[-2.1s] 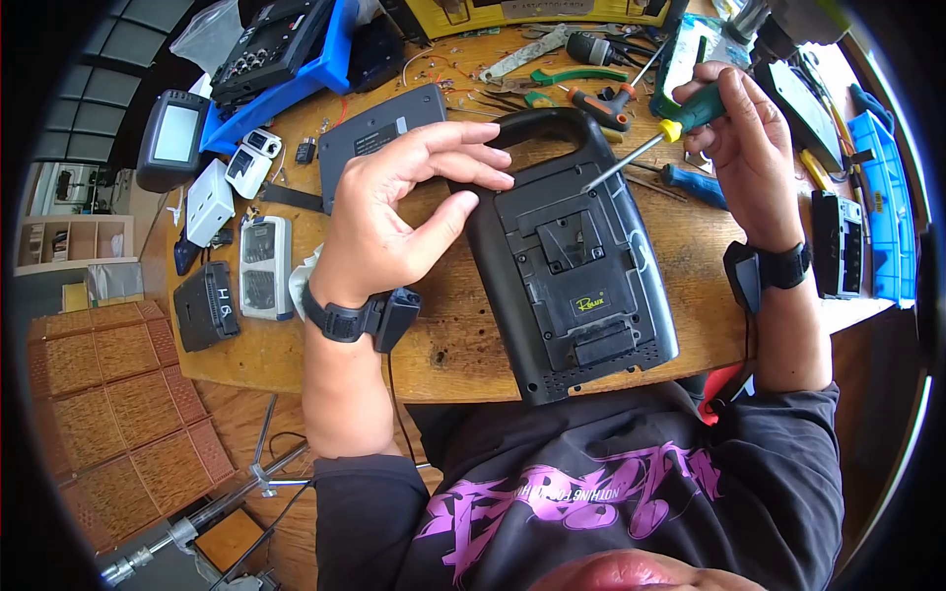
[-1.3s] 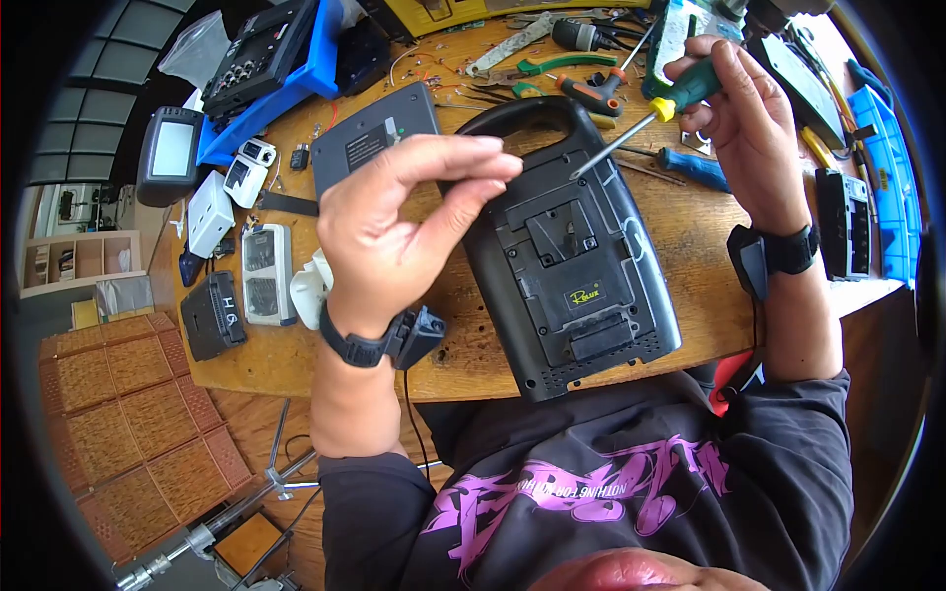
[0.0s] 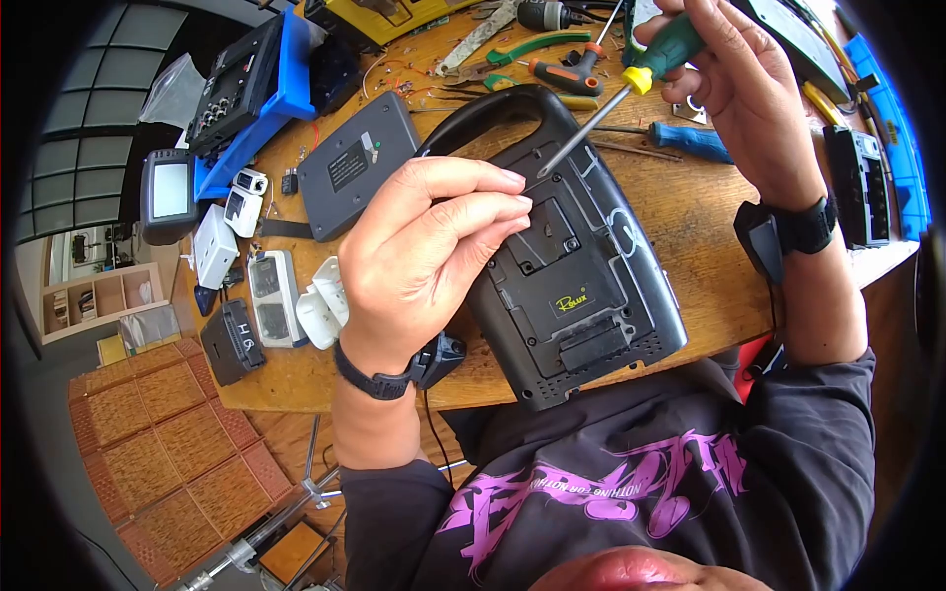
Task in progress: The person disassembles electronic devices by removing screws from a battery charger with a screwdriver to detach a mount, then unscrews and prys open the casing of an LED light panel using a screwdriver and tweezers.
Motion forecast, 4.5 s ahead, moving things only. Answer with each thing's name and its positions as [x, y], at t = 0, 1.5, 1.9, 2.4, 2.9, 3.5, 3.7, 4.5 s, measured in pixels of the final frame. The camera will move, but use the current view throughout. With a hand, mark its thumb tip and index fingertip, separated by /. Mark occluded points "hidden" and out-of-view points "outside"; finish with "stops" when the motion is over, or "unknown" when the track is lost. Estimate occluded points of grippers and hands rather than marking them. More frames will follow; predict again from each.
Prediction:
green and yellow screwdriver: [637, 80] [640, 84] [623, 85] [417, 182] [483, 139] [483, 163] [480, 167] [466, 177]
left hand: [515, 215]/[515, 198] [505, 241]/[496, 200] [479, 257]/[493, 185] [465, 224]/[480, 194] [506, 211]/[506, 199] [507, 218]/[506, 210] [510, 221]/[509, 210] [514, 224]/[511, 208]
right hand: [700, 0]/[664, 9] [714, 4]/[669, 3] outside [309, 117]/outside [354, 152]/outside [347, 231]/[310, 30] [334, 258]/[307, 46] [342, 280]/[271, 56]

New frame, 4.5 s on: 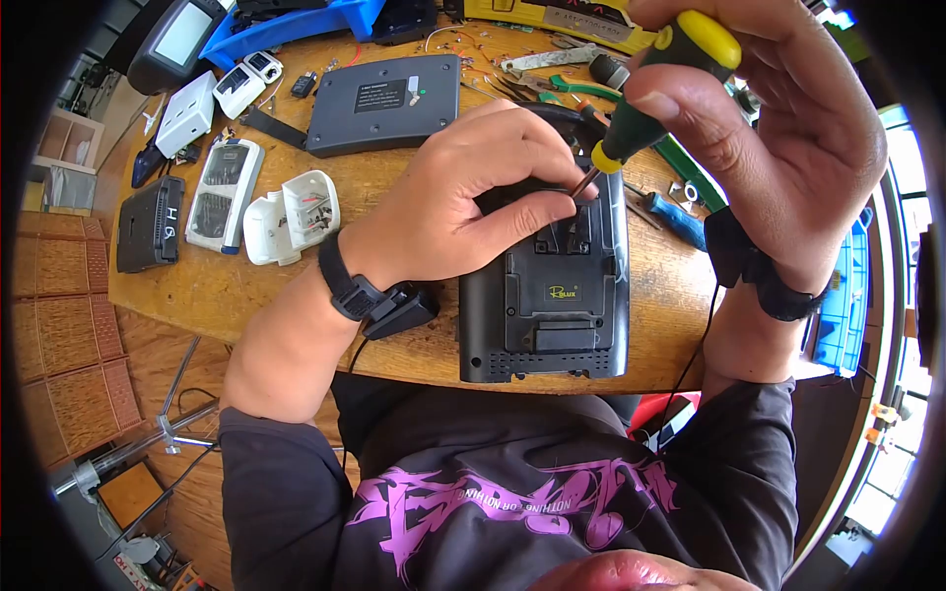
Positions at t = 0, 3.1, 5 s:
right hand: [597, 139]/[662, 3] [632, 210]/[679, 53] [554, 229]/[614, 61]

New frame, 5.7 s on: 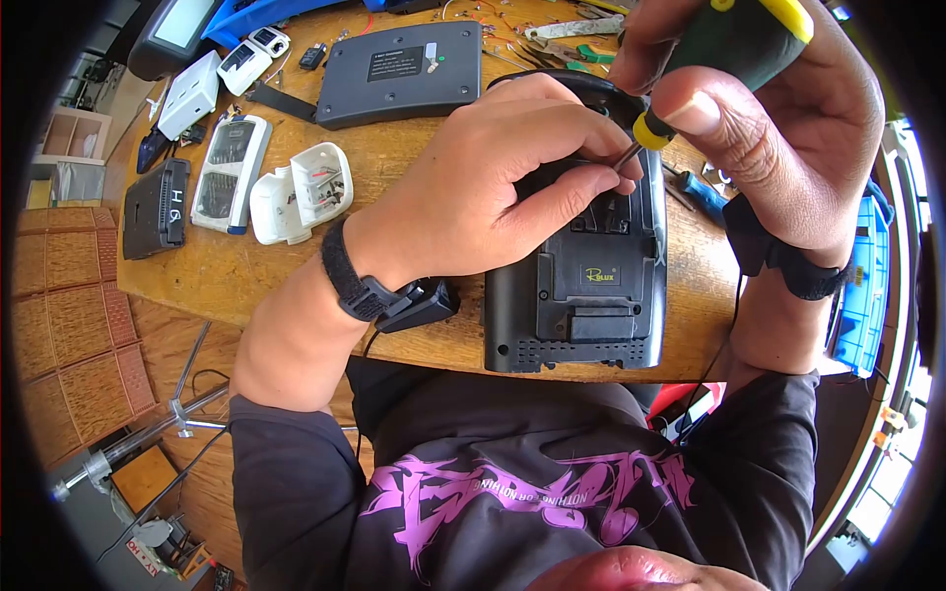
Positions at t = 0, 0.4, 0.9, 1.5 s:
green and yellow screwdriver: [659, 121] [686, 68] stops
right hand: [591, 174]/[654, 19] [597, 162]/[638, 39] [590, 155]/[625, 53] [578, 159]/[611, 58]

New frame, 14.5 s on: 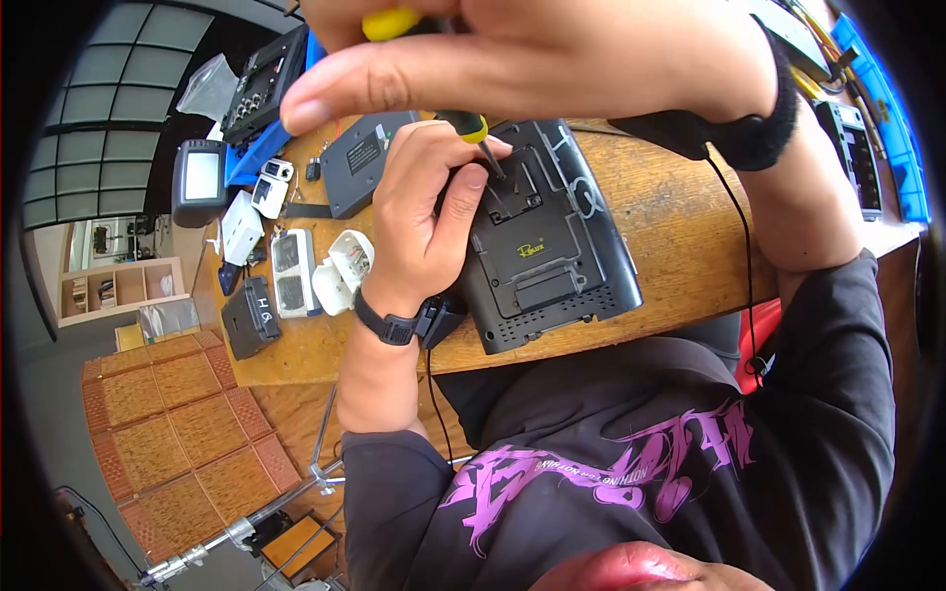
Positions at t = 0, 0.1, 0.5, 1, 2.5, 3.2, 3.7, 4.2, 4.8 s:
black battery charger with handle: [535, 225] [538, 222] [541, 220] [515, 220] [488, 252] stops
green and yellow screwdriver: hidden [483, 126] [561, 67] [526, 78] [481, 189] [520, 145] [513, 162] [518, 156] [518, 155]
left hand: [490, 165]/[487, 161] [488, 166]/[488, 153] [512, 184]/[502, 129] [508, 185]/[478, 117] [473, 160]/[485, 154] [452, 145]/[480, 140] [446, 146]/[476, 133] [446, 145]/[476, 138] [444, 148]/[471, 144]

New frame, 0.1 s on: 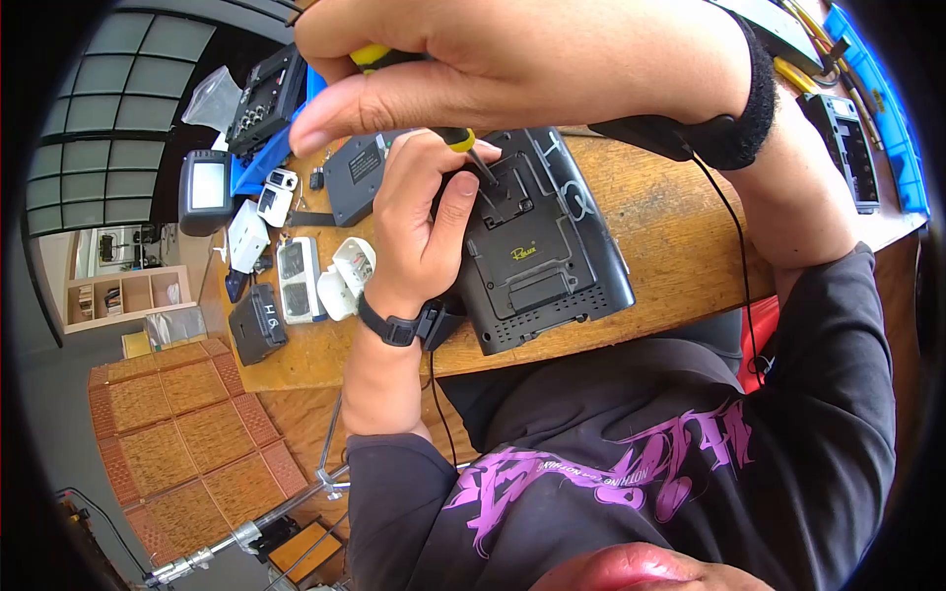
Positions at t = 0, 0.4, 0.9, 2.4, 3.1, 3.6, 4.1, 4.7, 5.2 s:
black battery charger with handle: [529, 226] [531, 224] [508, 224] [483, 256] [490, 246] stops
green and yellow screwdriver: [458, 139] [534, 78] [492, 93] [460, 196] [496, 154] [494, 169] stops
left hand: [479, 173]/[480, 161] [501, 190]/[492, 138] [498, 191]/[470, 127] [465, 168]/[478, 162] [445, 154]/[474, 148] [440, 156]/[469, 142] [440, 154]/[469, 146] [439, 157]/[465, 152] [422, 149]/[456, 149]
right hand: [349, 147]/[437, 61] outside [336, 10]/[450, 2] [344, 139]/[442, 93] [389, 68]/[441, 46] [398, 117]/[449, 92] [421, 120]/[469, 102] [425, 134]/[458, 108] [406, 131]/[446, 117]

